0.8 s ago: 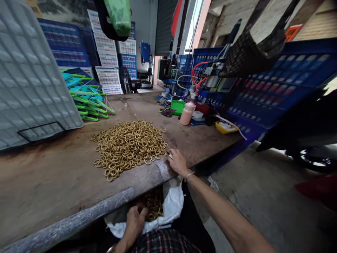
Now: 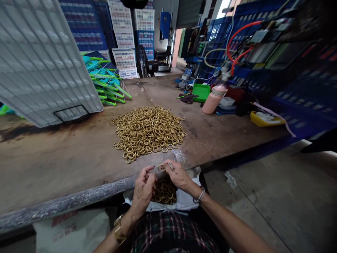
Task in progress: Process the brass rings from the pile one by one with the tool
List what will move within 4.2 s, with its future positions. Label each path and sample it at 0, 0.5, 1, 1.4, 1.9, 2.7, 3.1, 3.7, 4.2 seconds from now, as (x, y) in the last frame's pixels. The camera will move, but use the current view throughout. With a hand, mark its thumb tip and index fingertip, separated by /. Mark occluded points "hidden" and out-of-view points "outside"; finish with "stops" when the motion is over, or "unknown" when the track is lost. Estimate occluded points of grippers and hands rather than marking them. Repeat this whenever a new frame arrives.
small trimming knife with white handle: (170, 166) (161, 170) (163, 168) (159, 178) (158, 179) (165, 151) (162, 168) stops
brass ring: (162, 167) (153, 175) (155, 175) (154, 178) (154, 180) (144, 187) hidden hidden hidden
left hand: (156, 172)/(154, 168) (153, 175)/(153, 177) (154, 176)/(154, 183) (154, 177)/(153, 184) (154, 180)/(153, 187) (145, 177)/(145, 182) (152, 173)/(151, 169) (150, 172)/(151, 176) (148, 175)/(148, 180)
right hand: (164, 164)/(162, 170) (155, 170)/(158, 178) (157, 169)/(156, 175) (160, 181)/(157, 183) (163, 183)/(156, 182) (168, 152)/(166, 150) (154, 170)/(157, 174) (151, 169)/(154, 174) (155, 168)/(153, 172)

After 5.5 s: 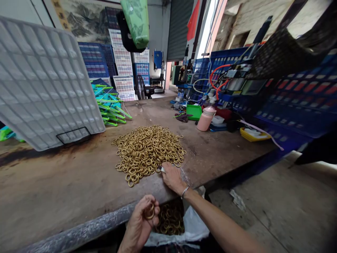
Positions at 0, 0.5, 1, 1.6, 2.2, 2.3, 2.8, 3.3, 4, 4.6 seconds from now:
small trimming knife with white handle: (162, 169) (165, 180) (162, 188) (160, 195) (159, 184) (162, 177) (160, 168) (161, 179) (160, 182) (156, 193)
brass ring: hidden (157, 188) (154, 195) (154, 195) (153, 199) (152, 200) (144, 207) hidden hidden hidden
left hand: (151, 199)/(152, 199) (153, 195)/(153, 187) (154, 196)/(155, 199) (153, 194)/(152, 199) (153, 200)/(153, 206) (152, 202)/(153, 208) (145, 195)/(147, 198) (154, 194)/(154, 189) (153, 190)/(153, 196) (151, 188)/(151, 193)
right hand: (164, 170)/(163, 169) (159, 186)/(159, 187) (155, 191)/(158, 195) (159, 196)/(157, 199) (164, 188)/(161, 185) (166, 180)/(163, 177) (161, 170)/(160, 169) (153, 185)/(154, 186) (153, 185)/(155, 191) (159, 194)/(154, 193)

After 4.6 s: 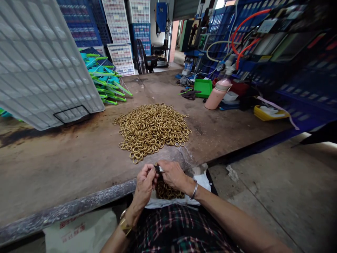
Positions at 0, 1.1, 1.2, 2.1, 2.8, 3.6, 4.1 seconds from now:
small trimming knife with white handle: (160, 169) (160, 146) (163, 145) (163, 156) (159, 164) (159, 145) (161, 144)
brass ring: (155, 169) (150, 180) (151, 176) hidden hidden hidden hidden
left hand: (155, 166)/(155, 170) (154, 168)/(153, 172) (155, 164)/(153, 168) (157, 159)/(157, 163) (156, 160)/(155, 166) (164, 183)/(163, 183) (162, 184)/(161, 184)
right hand: (163, 171)/(158, 169) (160, 147)/(159, 145) (162, 146)/(160, 143) (157, 157)/(157, 160) (163, 166)/(158, 164) (160, 145)/(158, 142) (161, 144)/(160, 142)

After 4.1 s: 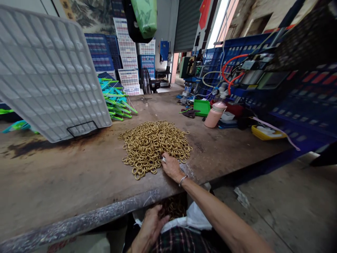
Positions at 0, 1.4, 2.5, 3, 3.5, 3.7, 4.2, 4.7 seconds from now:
small trimming knife with white handle: (163, 160) (171, 167) (168, 167) (162, 177) (167, 168) (166, 169) stops
left hand: (163, 204)/(162, 204) (161, 170)/(161, 171) (159, 170)/(159, 175) (161, 172)/(159, 177) (160, 172)/(158, 176) (159, 172)/(159, 177) (158, 174)/(157, 176) (160, 177)/(158, 180)
right hand: (163, 161)/(162, 158) (162, 169)/(164, 170) (162, 166)/(161, 170) (165, 179)/(160, 179) (161, 168)/(163, 176) (158, 173)/(160, 178) stops

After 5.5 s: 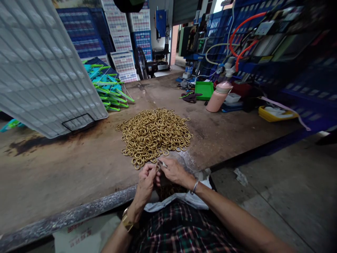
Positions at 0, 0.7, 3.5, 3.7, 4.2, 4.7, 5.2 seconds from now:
small trimming knife with white handle: (163, 164) (167, 152) (164, 156) (163, 159) (162, 160) (158, 170) (163, 154)
left hand: (157, 166)/(157, 169) (155, 169)/(155, 171) (159, 166)/(160, 171) (156, 167)/(157, 171) (155, 170)/(156, 172) (154, 168)/(155, 172) (153, 171)/(155, 175)
right hand: (161, 165)/(158, 167) (170, 155)/(168, 153) (158, 161)/(160, 167) (156, 160)/(158, 167) (155, 160)/(156, 167) (162, 172)/(158, 172) (165, 157)/(162, 154)

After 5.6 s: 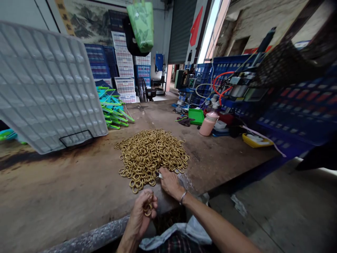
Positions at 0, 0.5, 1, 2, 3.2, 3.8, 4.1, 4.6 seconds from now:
small trimming knife with white handle: (160, 175) (170, 177) (165, 184) (160, 193) (158, 171) (170, 172) (170, 173) (165, 177)
brass ring: hidden (162, 184) (159, 192) (156, 191) (150, 204) (152, 201) hidden hidden
brass ring: hidden hidden hidden hidden hidden (164, 179) (164, 181) (161, 187)
left hand: (151, 192)/(151, 194) (155, 189)/(154, 187) (159, 192)/(160, 195) (156, 189)/(155, 196) (152, 191)/(153, 191) (153, 188)/(153, 193) (156, 183)/(155, 182) (158, 185)/(159, 187)
right hand: (163, 177)/(159, 174) (164, 180)/(163, 180) (159, 186)/(162, 193) (164, 196)/(159, 195) (159, 172)/(158, 171) (167, 175)/(165, 175) (164, 178)/(163, 178) (160, 185)/(159, 183)

